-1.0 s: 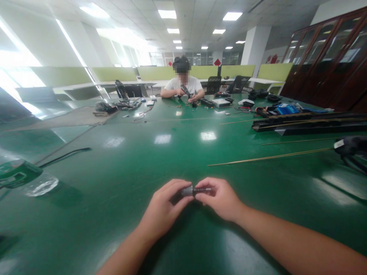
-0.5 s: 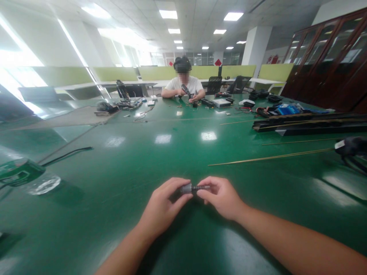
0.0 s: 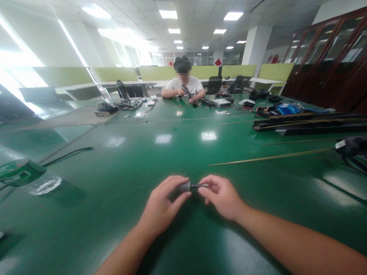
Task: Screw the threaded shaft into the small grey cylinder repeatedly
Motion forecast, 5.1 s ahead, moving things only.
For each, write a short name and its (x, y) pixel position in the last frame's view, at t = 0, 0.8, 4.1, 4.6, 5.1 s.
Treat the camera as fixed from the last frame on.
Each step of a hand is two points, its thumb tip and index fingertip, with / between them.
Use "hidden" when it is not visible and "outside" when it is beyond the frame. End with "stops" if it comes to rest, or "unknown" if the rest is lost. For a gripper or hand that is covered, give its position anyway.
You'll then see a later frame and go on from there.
right hand: (199, 190)/(199, 187) (201, 188)/(201, 187) (190, 221)/(191, 211) (190, 221)/(191, 211) (196, 211)/(196, 202)

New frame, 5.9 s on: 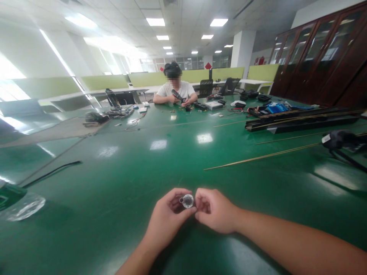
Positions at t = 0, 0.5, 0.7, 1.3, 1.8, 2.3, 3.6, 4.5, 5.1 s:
grey cylinder with threaded shaft: (187, 201) (186, 201) (188, 195) (188, 194) (188, 195) (191, 197) (190, 198) (186, 194) (184, 192)
left hand: (196, 208)/(192, 196) (195, 206)/(191, 196) (196, 204)/(192, 196) (195, 201)/(192, 194) (192, 201)/(191, 191) (192, 203)/(190, 195) (190, 203)/(189, 193) (186, 199)/(184, 189) (183, 198)/(181, 187)
right hand: (198, 216)/(199, 211) (199, 216)/(198, 210) (199, 215)/(198, 210) (199, 217)/(197, 211) (200, 201)/(198, 187) (197, 204)/(195, 192) (196, 203)/(196, 197) (196, 197)/(199, 193) (198, 193)/(201, 192)

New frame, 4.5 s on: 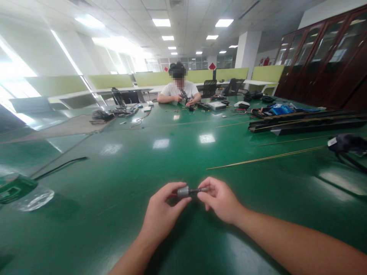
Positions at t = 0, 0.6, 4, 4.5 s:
right hand: (198, 195)/(201, 192) (200, 191)/(203, 190) (191, 216)/(192, 210) (191, 215)/(192, 210)

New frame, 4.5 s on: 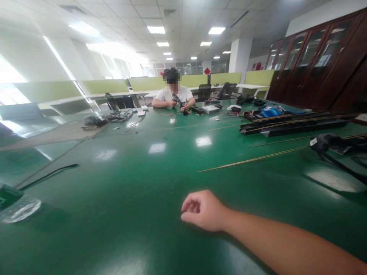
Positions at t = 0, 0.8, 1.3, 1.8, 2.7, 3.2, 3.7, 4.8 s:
right hand: (181, 219)/(182, 214) (191, 213)/(192, 204) (190, 213)/(197, 209) (190, 218)/(189, 209) (192, 205)/(190, 190) (192, 204)/(188, 191) (189, 203)/(187, 197) (188, 199)/(189, 195)

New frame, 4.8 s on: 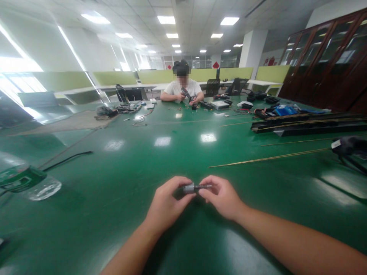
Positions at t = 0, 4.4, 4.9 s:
right hand: (200, 192)/(201, 188) (198, 201)/(195, 197) (201, 205)/(205, 202)

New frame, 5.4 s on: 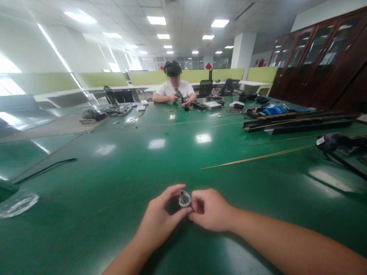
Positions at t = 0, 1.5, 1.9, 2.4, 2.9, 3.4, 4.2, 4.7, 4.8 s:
left hand: (188, 208)/(185, 188) (187, 209)/(188, 197) (187, 208)/(188, 197) (188, 207)/(187, 195) (185, 205)/(187, 197) (183, 207)/(185, 197) (185, 207)/(190, 198) stops
right hand: (192, 217)/(197, 214) (192, 217)/(196, 214) (192, 218)/(195, 215) (193, 216)/(193, 213) (194, 210)/(193, 202) (194, 209)/(189, 198) (192, 206)/(187, 199) stops

